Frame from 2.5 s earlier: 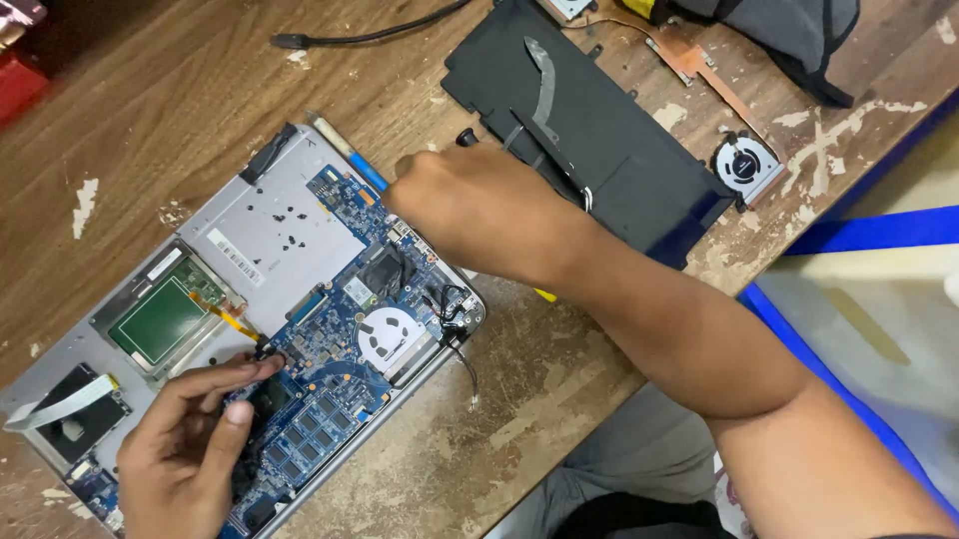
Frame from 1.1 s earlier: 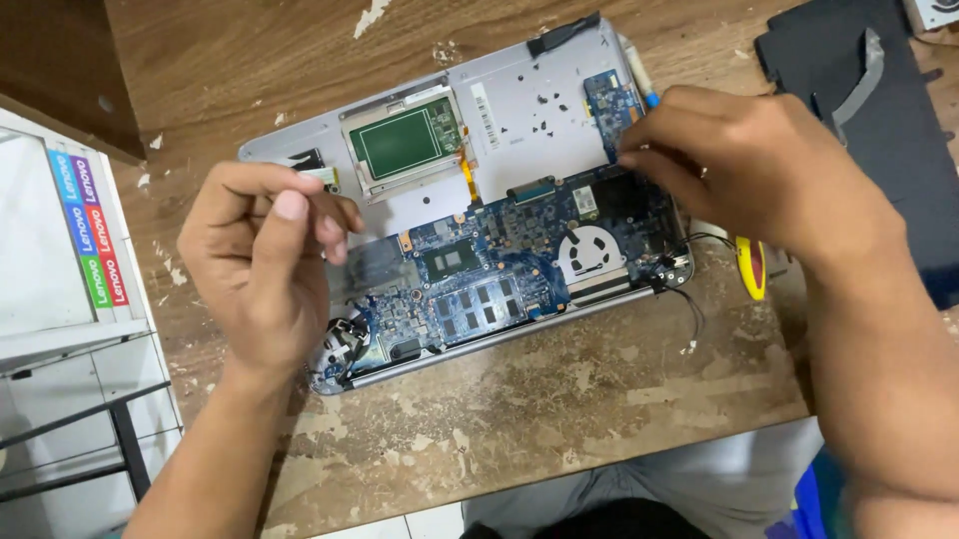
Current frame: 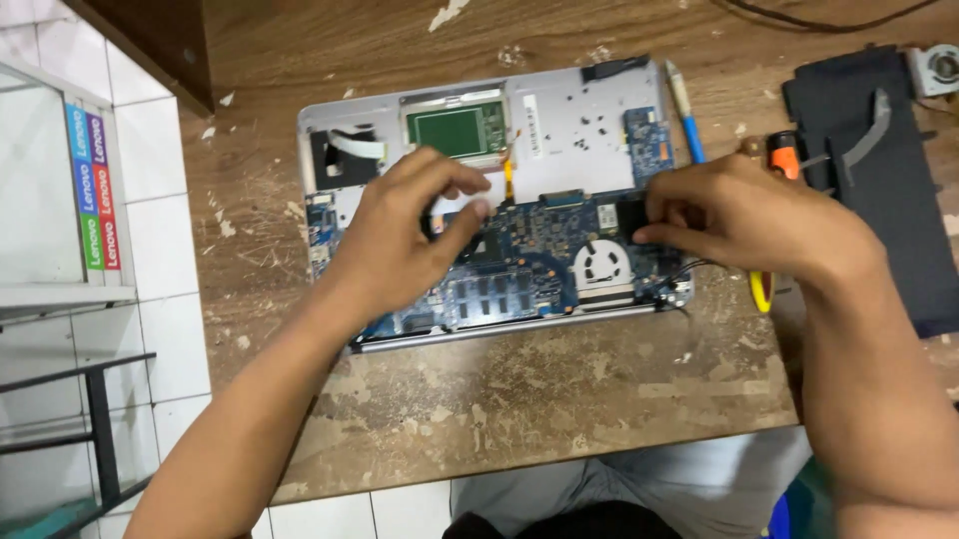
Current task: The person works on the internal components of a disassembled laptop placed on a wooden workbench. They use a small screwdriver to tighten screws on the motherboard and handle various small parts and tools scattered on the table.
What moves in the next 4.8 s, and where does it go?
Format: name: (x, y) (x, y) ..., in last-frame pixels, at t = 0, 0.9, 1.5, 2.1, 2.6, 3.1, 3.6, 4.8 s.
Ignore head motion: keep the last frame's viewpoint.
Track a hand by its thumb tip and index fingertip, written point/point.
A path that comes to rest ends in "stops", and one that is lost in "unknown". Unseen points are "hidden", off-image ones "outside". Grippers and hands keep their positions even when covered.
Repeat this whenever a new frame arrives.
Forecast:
black tape piece: (614, 67) (614, 67) (614, 67) (614, 67) (614, 67) (587, 91) (601, 86) (543, 254)
opened silver laptop: (498, 205) (498, 205) (498, 205) (498, 205) (498, 205) (498, 205) (485, 215) (487, 181)
left hand: (484, 209)/(487, 195) (483, 225)/(449, 250) (467, 207)/(431, 245) (475, 211)/(438, 243) (498, 254)/(475, 229) (505, 391)/(490, 231) (507, 353)/(495, 220) (516, 320)/(499, 188)
right hand: (645, 242)/(671, 233) (813, 174)/(812, 200) (831, 182)/(819, 146) (814, 176)/(786, 143) (726, 153)/(739, 146) (608, 124)/(589, 91) (623, 108)/(608, 67) (522, 254)/(525, 238)

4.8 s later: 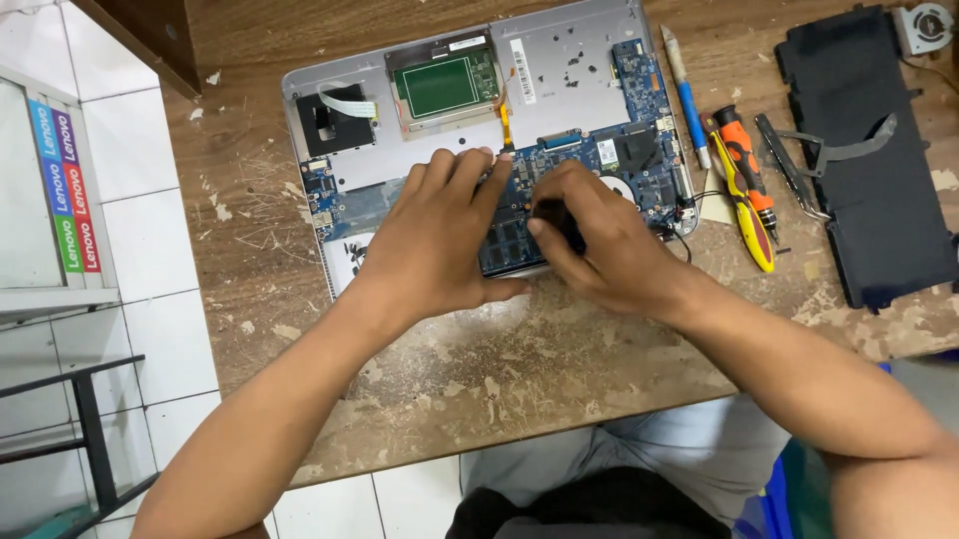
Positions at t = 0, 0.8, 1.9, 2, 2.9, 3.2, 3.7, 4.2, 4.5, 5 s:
black tape piece: (556, 220) (559, 239) (496, 235) (490, 243) (529, 217) (564, 211) (552, 237) (562, 235) (571, 230) (570, 244)
left hand: (526, 292)/(505, 159) (473, 202)/(494, 191) (477, 189)/(490, 190) (476, 188)/(489, 189) (475, 186)/(493, 187) (476, 187)/(494, 187) (476, 186)/(494, 186) (474, 186)/(494, 185) (475, 185)/(495, 183) (487, 199)/(498, 181)
right hand: (535, 222)/(537, 205) (518, 244)/(518, 240) (456, 253)/(456, 244) (462, 260)/(454, 258) (512, 223)/(505, 220) (547, 223)/(540, 219) (529, 250)/(521, 249) (549, 245)/(539, 247) (560, 241)/(549, 243) (565, 260)/(551, 261)

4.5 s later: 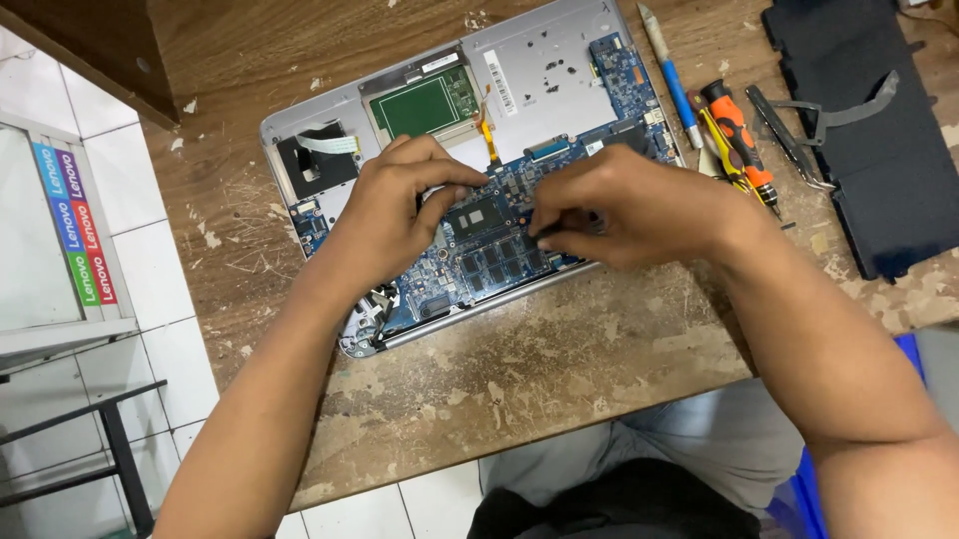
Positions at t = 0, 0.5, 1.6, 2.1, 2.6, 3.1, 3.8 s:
black tape piece: (562, 226) (562, 240) (563, 245) (554, 228) (561, 245) (566, 248) (555, 261)
left hand: (459, 189)/(480, 186) (472, 203)/(482, 184) (479, 211)/(479, 186) (469, 195)/(483, 187) stops
right hand: (550, 239)/(539, 243) (557, 259)/(543, 260) (558, 261)/(548, 263) (555, 240)/(536, 239) (558, 257)/(544, 263) (565, 267)/(547, 269) (552, 278)/(535, 282)

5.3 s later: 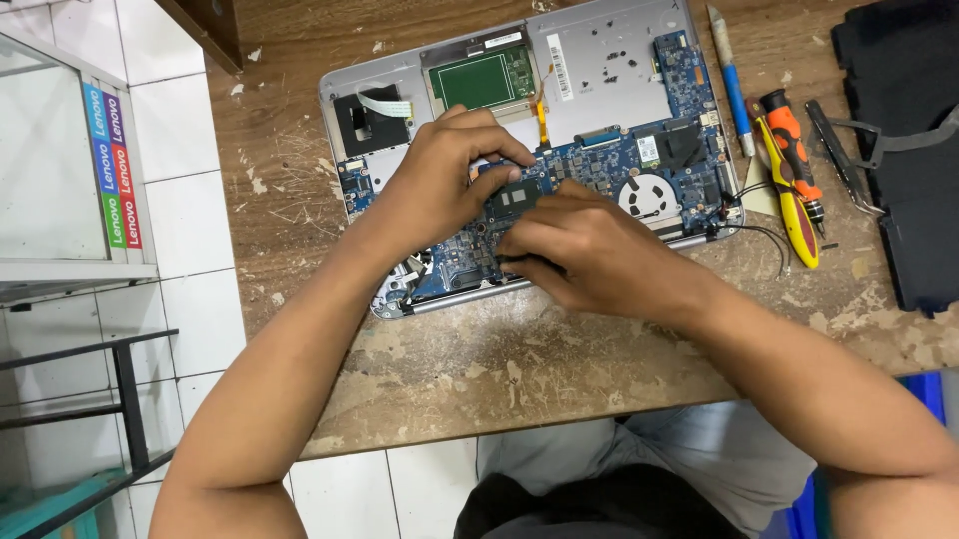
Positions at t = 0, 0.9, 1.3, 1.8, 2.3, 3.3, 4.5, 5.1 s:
black tape piece: (524, 262) (530, 253) (526, 234) (533, 256) (575, 259) (565, 256) (597, 210) (603, 244)
right hand: (514, 262)/(503, 257) (504, 268)/(499, 259) (499, 259)/(506, 246) (503, 279)/(510, 271) (558, 279)/(569, 270) (546, 268)/(530, 269) (584, 220)/(569, 217) (598, 270)/(583, 272)

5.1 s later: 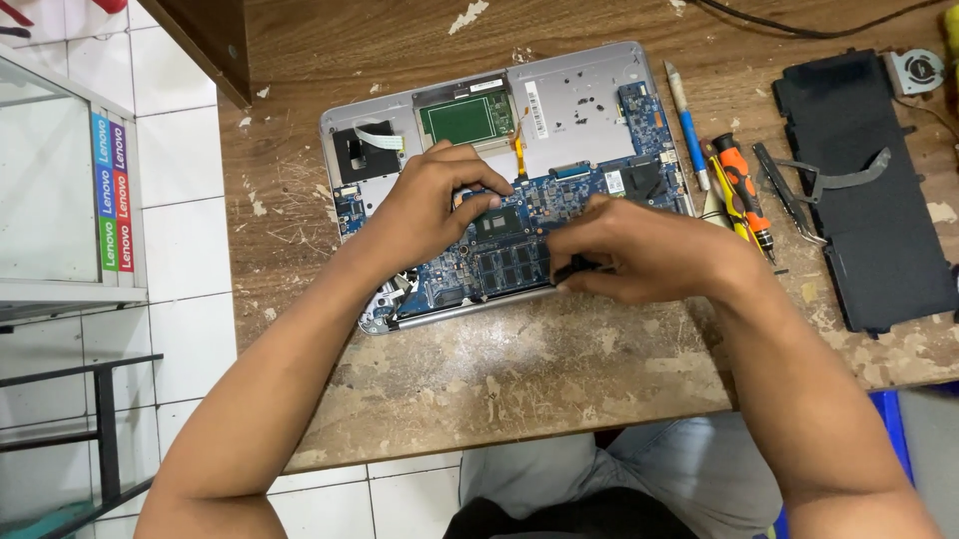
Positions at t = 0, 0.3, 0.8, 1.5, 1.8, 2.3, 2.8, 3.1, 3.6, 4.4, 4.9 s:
black tape piece: (574, 266) (564, 226) (576, 260) (570, 239) (555, 229) (496, 256) (548, 240) (499, 264) (504, 274) (545, 279) (568, 268)
right hand: (569, 290)/(556, 292) (557, 231)/(545, 233) (565, 280)/(547, 281) (562, 253)/(555, 256) (540, 237)/(537, 238) (477, 260)/(469, 258) (528, 259)/(524, 248) (485, 267)/(476, 265) (486, 285)/(477, 280) (535, 293)/(515, 292) (561, 276)/(542, 282)

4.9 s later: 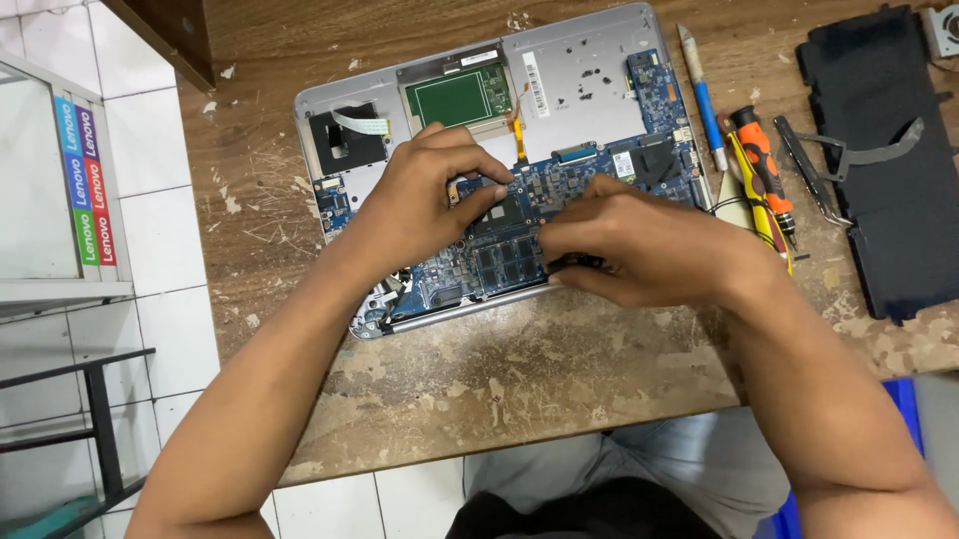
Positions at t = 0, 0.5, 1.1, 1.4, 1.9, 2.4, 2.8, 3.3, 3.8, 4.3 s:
black tape piece: (575, 262) (571, 266) (551, 275) (512, 290) (518, 280) (493, 254) (547, 232) (573, 215) (562, 227) (583, 239)
right hand: (568, 271)/(547, 278) (569, 273)/(558, 282) (553, 282)/(572, 277) (511, 292)/(527, 295) (498, 291)/(489, 290) (472, 255)/(474, 254) (531, 237)/(527, 229) (548, 230)/(563, 221) (545, 243)/(558, 236) (568, 262)/(578, 253)

